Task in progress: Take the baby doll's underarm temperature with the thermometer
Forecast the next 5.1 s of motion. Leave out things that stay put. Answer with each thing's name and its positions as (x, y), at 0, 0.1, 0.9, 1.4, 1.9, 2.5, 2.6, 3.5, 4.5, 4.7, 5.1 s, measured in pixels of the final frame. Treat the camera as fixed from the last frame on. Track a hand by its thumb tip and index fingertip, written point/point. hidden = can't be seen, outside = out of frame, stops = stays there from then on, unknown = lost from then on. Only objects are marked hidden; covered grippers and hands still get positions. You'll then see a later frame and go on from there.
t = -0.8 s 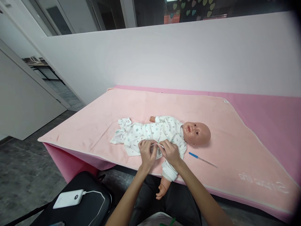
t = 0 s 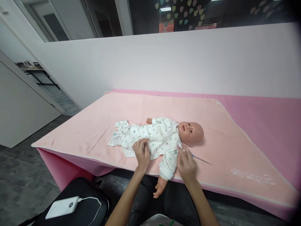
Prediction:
glass thermometer with blue end: (200, 159) (193, 156) (190, 139) hidden hidden hidden hidden hidden hidden hidden hidden
doll's white patterned onesie: (148, 136) (148, 136) (149, 142) (147, 140) (147, 141) (151, 142) (151, 141) stops
left hand: (146, 144)/(149, 141) (146, 140)/(148, 137) (155, 117)/(156, 120) (164, 123)/(164, 122) (140, 131)/(148, 124) (163, 118)/(159, 123) (163, 118)/(158, 124) (151, 121)/(152, 125) (152, 123)/(153, 122) (153, 123)/(153, 123) (154, 124)/(151, 127)
right hand: (180, 154)/(177, 147) (197, 161)/(195, 153) (202, 143)/(201, 142) (172, 121)/(169, 123) (179, 128)/(174, 129) (195, 121)/(191, 120) (194, 121)/(191, 120) (196, 123)/(190, 123) (204, 122)/(198, 121) (199, 122)/(192, 123) (199, 122)/(189, 124)

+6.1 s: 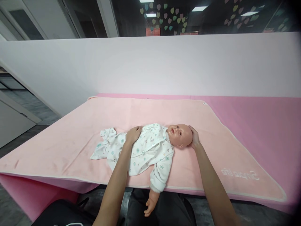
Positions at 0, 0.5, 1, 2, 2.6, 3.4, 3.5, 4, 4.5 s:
left hand: (142, 126)/(142, 131) (139, 128)/(142, 130) (146, 126)/(147, 124) (161, 127)/(161, 129) (149, 122)/(151, 119) (165, 139)/(165, 137) (163, 136)/(163, 135) (156, 130)/(157, 129) (160, 135)/(162, 135)
right hand: (189, 125)/(179, 128) (189, 125)/(179, 127) (189, 125)/(179, 127) (189, 125)/(185, 126) (160, 130)/(158, 131) (203, 167)/(200, 163) (194, 163)/(192, 156) (163, 134)/(160, 134) (163, 139)/(159, 135)

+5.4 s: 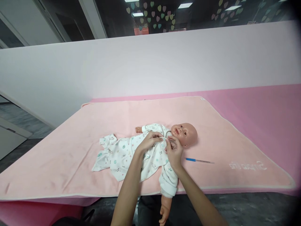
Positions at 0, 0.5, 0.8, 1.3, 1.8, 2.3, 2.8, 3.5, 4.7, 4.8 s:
left hand: (164, 139)/(165, 140) (161, 147)/(161, 141) (160, 156)/(159, 150) (158, 153)/(158, 147) (157, 152)/(157, 148) (156, 152)/(158, 149) (155, 153)/(156, 153) (154, 153)/(156, 151) (155, 159)/(155, 159) (156, 160)/(155, 158)
right hand: (167, 140)/(168, 138) (171, 142)/(166, 138) (164, 150)/(157, 147) (162, 148)/(158, 147) (162, 147)/(158, 146) (162, 148)/(157, 146) (162, 148)/(157, 147) (158, 152)/(157, 149) (160, 153)/(160, 150) (160, 153)/(160, 150)

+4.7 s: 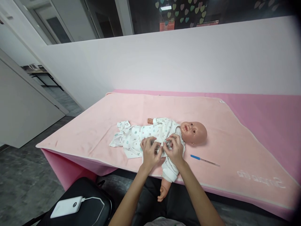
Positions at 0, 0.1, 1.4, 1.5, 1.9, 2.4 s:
left hand: (161, 147)/(161, 147) (161, 148)/(161, 146) (156, 146)/(156, 143) (156, 146)/(156, 143) (155, 148)/(156, 146) (145, 150)/(146, 149)
right hand: (166, 143)/(166, 141) (166, 142)/(167, 141) (162, 143)/(159, 142) stops

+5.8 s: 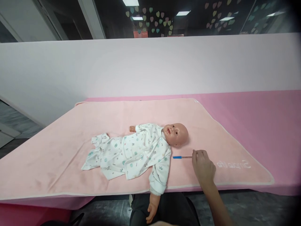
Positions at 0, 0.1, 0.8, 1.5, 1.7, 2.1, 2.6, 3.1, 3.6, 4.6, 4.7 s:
right hand: (195, 153)/(196, 156) (185, 151)/(184, 150) (162, 143)/(162, 137) (163, 145)/(163, 148) (164, 145)/(164, 147) (163, 143)/(161, 139) (163, 144)/(162, 143) (166, 145)/(162, 141) (165, 148)/(158, 142) (154, 151)/(150, 148) (154, 151)/(151, 148)

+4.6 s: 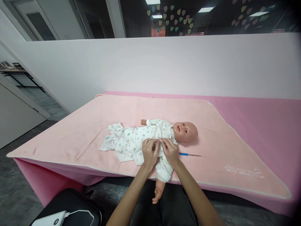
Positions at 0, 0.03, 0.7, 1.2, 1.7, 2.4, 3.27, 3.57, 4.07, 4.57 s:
left hand: (158, 143)/(160, 142) (158, 143)/(160, 143) (148, 147)/(150, 146) (150, 147)/(151, 144) (147, 145)/(148, 144) (166, 140)/(167, 138) (162, 130)/(162, 126) (139, 132)/(146, 126) (156, 120)/(155, 117) (156, 122)/(152, 120)
right hand: (162, 142)/(159, 140) (162, 142)/(159, 140) (163, 143)/(161, 142) (164, 143)/(161, 142) (165, 143)/(162, 143) (202, 160)/(200, 156) (164, 122)/(162, 121) (169, 130)/(167, 131) (182, 124)/(182, 124) (192, 123)/(189, 122)

